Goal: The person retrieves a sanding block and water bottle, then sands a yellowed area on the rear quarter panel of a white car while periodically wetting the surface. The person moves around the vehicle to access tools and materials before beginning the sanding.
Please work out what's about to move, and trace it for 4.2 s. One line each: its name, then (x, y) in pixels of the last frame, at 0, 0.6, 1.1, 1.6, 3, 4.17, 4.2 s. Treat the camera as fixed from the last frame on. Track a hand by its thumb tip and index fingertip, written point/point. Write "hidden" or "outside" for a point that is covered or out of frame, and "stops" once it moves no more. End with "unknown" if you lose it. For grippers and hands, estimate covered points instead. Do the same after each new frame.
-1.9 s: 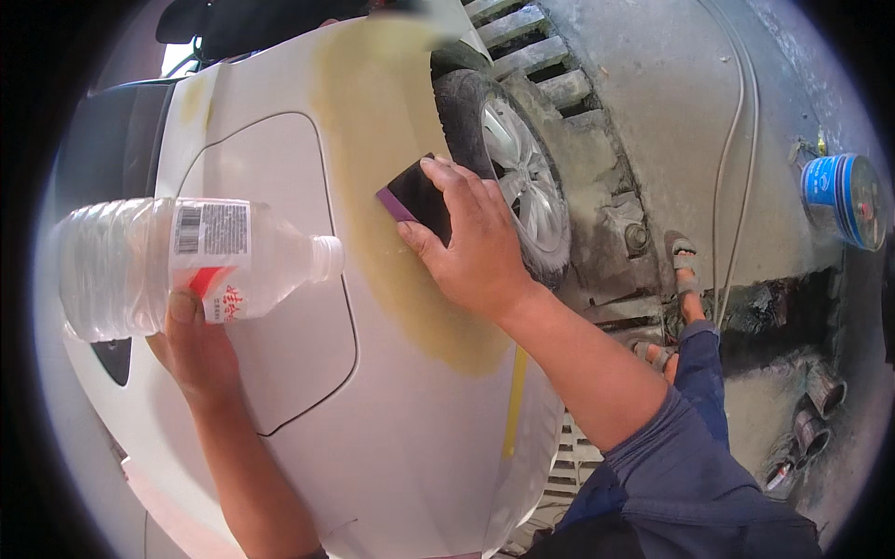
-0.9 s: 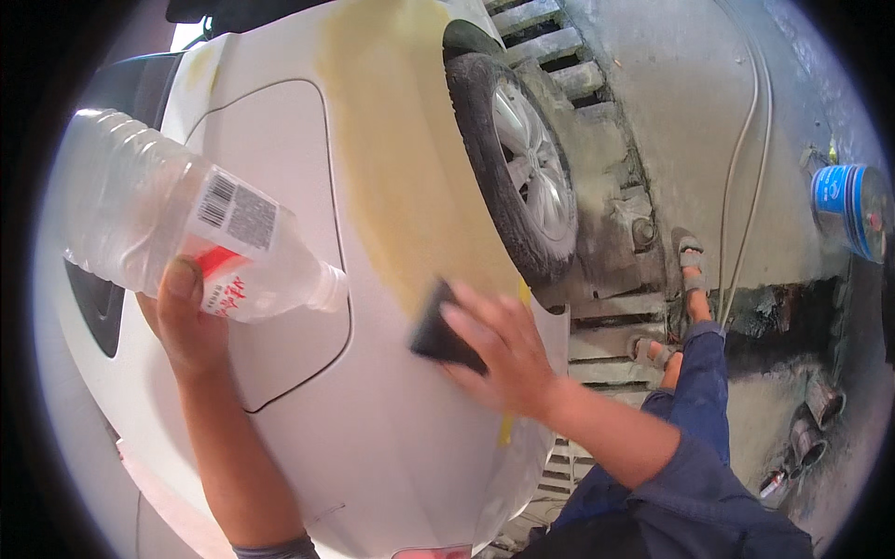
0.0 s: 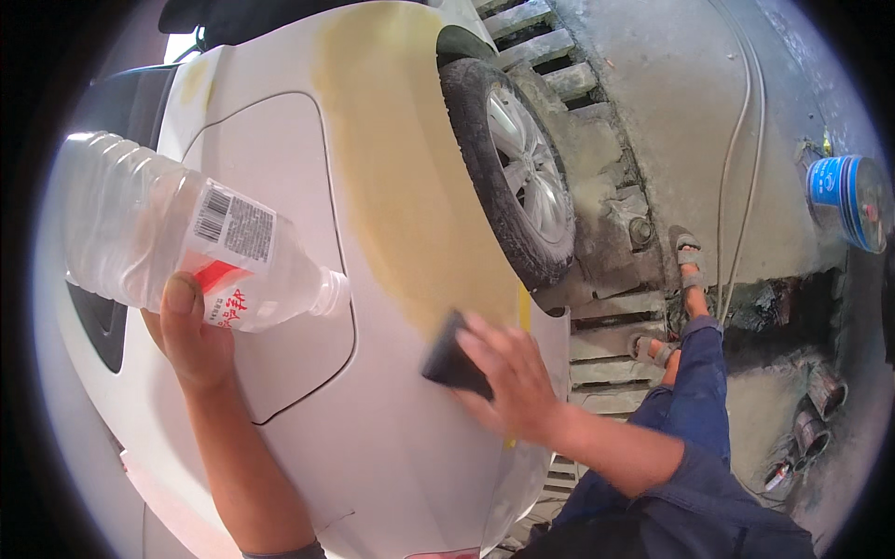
clear plastic water bottle: (199, 240) (205, 232) (203, 229) (195, 239) (206, 236) (223, 232) (225, 231)
black and purple sanding block: (464, 361) (453, 302) (452, 229) (448, 290) (493, 346) (489, 403) (489, 400)
left hand: (167, 270)/(171, 200) (170, 268)/(171, 194) (168, 268)/(171, 196) (155, 269)/(170, 222) (157, 272)/(176, 219) (173, 260)/(186, 206) (174, 259)/(187, 204)
right hand: (449, 377)/(451, 317) (444, 325)/(455, 256) (439, 278)/(459, 210) (435, 341)/(456, 283) (474, 356)/(519, 300) (480, 383)/(520, 336) (479, 385)/(518, 337)

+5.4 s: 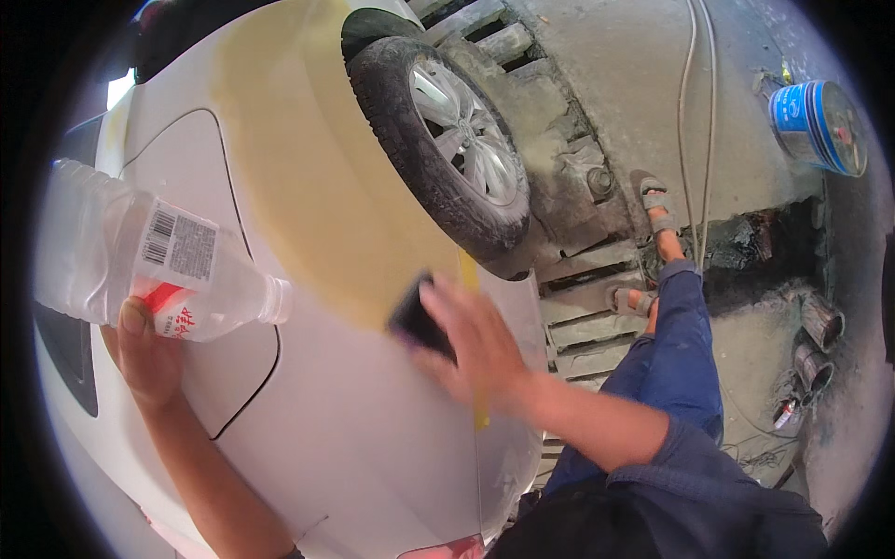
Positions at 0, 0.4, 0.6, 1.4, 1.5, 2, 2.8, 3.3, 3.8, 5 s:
clear plastic water bottle: (157, 260) (151, 261) (152, 261) (156, 260) (155, 255) (151, 270) (146, 280) (142, 285) (137, 296) (133, 298)
black and purple sanding block: (428, 324) (415, 315) (415, 336) (421, 321) (374, 299) (413, 325) (350, 275) (410, 320) (413, 337) (401, 332)
left hand: (128, 301)/(124, 230) (126, 303)/(123, 236) (126, 304)/(124, 226) (119, 307)/(121, 242) (117, 309)/(121, 241) (109, 322)/(123, 255) (108, 326)/(115, 262) (116, 325)/(109, 264) (114, 332)/(103, 281) (109, 340)/(101, 285)
right hand: (422, 362)/(428, 299) (425, 361)/(416, 301) (413, 363)/(393, 307) (426, 357)/(396, 317) (406, 345)/(370, 299) (422, 362)/(394, 314) (374, 330)/(351, 263) (397, 341)/(391, 274) (403, 364)/(399, 303) (393, 351)/(394, 281)

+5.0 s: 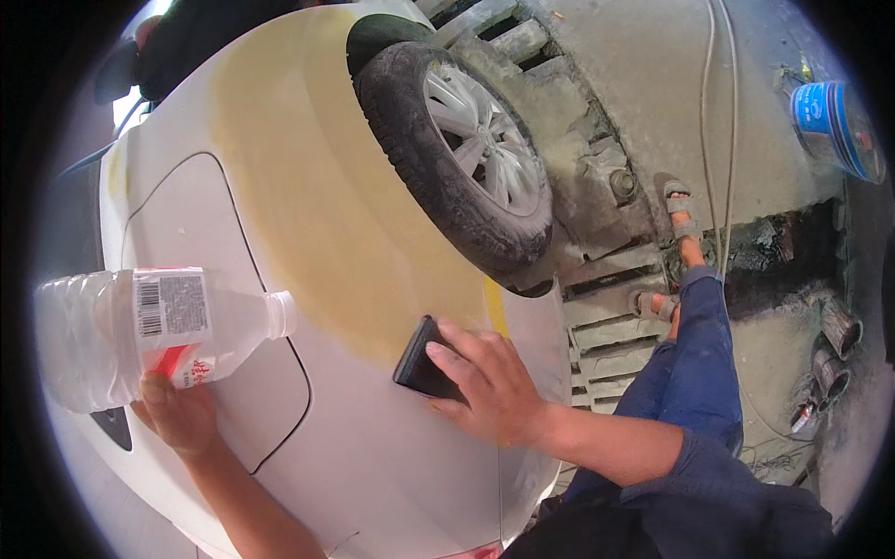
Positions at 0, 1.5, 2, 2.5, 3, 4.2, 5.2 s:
clear plastic water bottle: (159, 333) (158, 340) (159, 353) (147, 349) (155, 345) (149, 345) (167, 366)
black and purple sanding block: (431, 363) (369, 226) (338, 154) (313, 118) (309, 89) (355, 282) (440, 343)
left hand: (139, 378)/(124, 320) (148, 387)/(122, 334) (162, 388)/(138, 309) (162, 375)/(129, 298) (182, 385)/(117, 318) (175, 381)/(121, 312) (176, 401)/(150, 321)
right hand: (423, 379)/(423, 317) (367, 265)/(372, 188) (337, 207)/(344, 126) (308, 167)/(322, 93) (296, 138)/(321, 69) (363, 311)/(335, 228) (426, 364)/(420, 300)

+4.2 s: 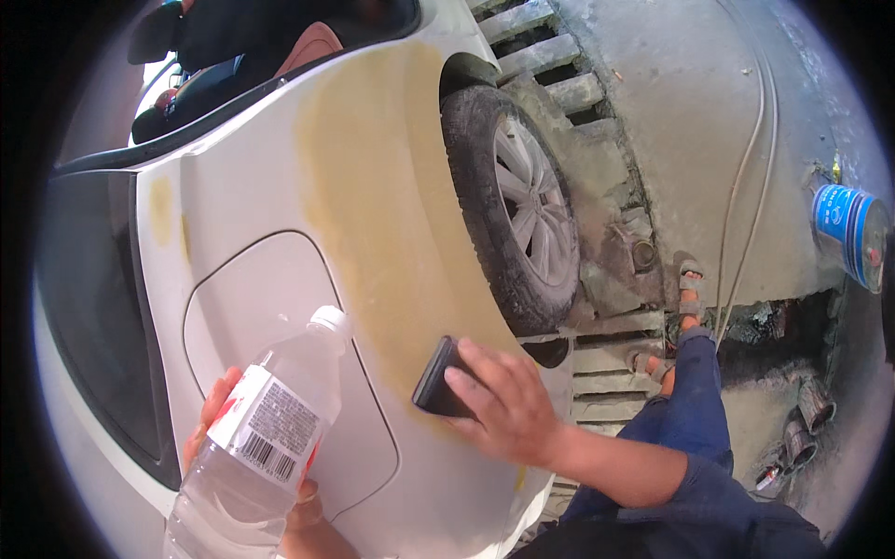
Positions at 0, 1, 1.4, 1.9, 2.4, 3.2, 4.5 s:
clear plastic water bottle: (257, 444) (254, 441) (234, 424) (220, 406) (241, 430) (254, 427) (252, 436)
black and purple sanding block: (450, 382) (500, 423) (505, 423) (506, 429) (487, 422) (415, 212) (416, 251)
left hand: (314, 490)/(197, 391) (286, 486)/(215, 382) (246, 489)/(201, 407) (218, 453)/(177, 386) (267, 458)/(185, 391) (314, 465)/(198, 365) (316, 466)/(190, 369)
right hand: (445, 397)/(444, 342) (481, 432)/(495, 394) (482, 435)/(500, 398) (489, 439)/(501, 405) (474, 435)/(487, 398) (402, 267)/(421, 194) (404, 274)/(432, 205)

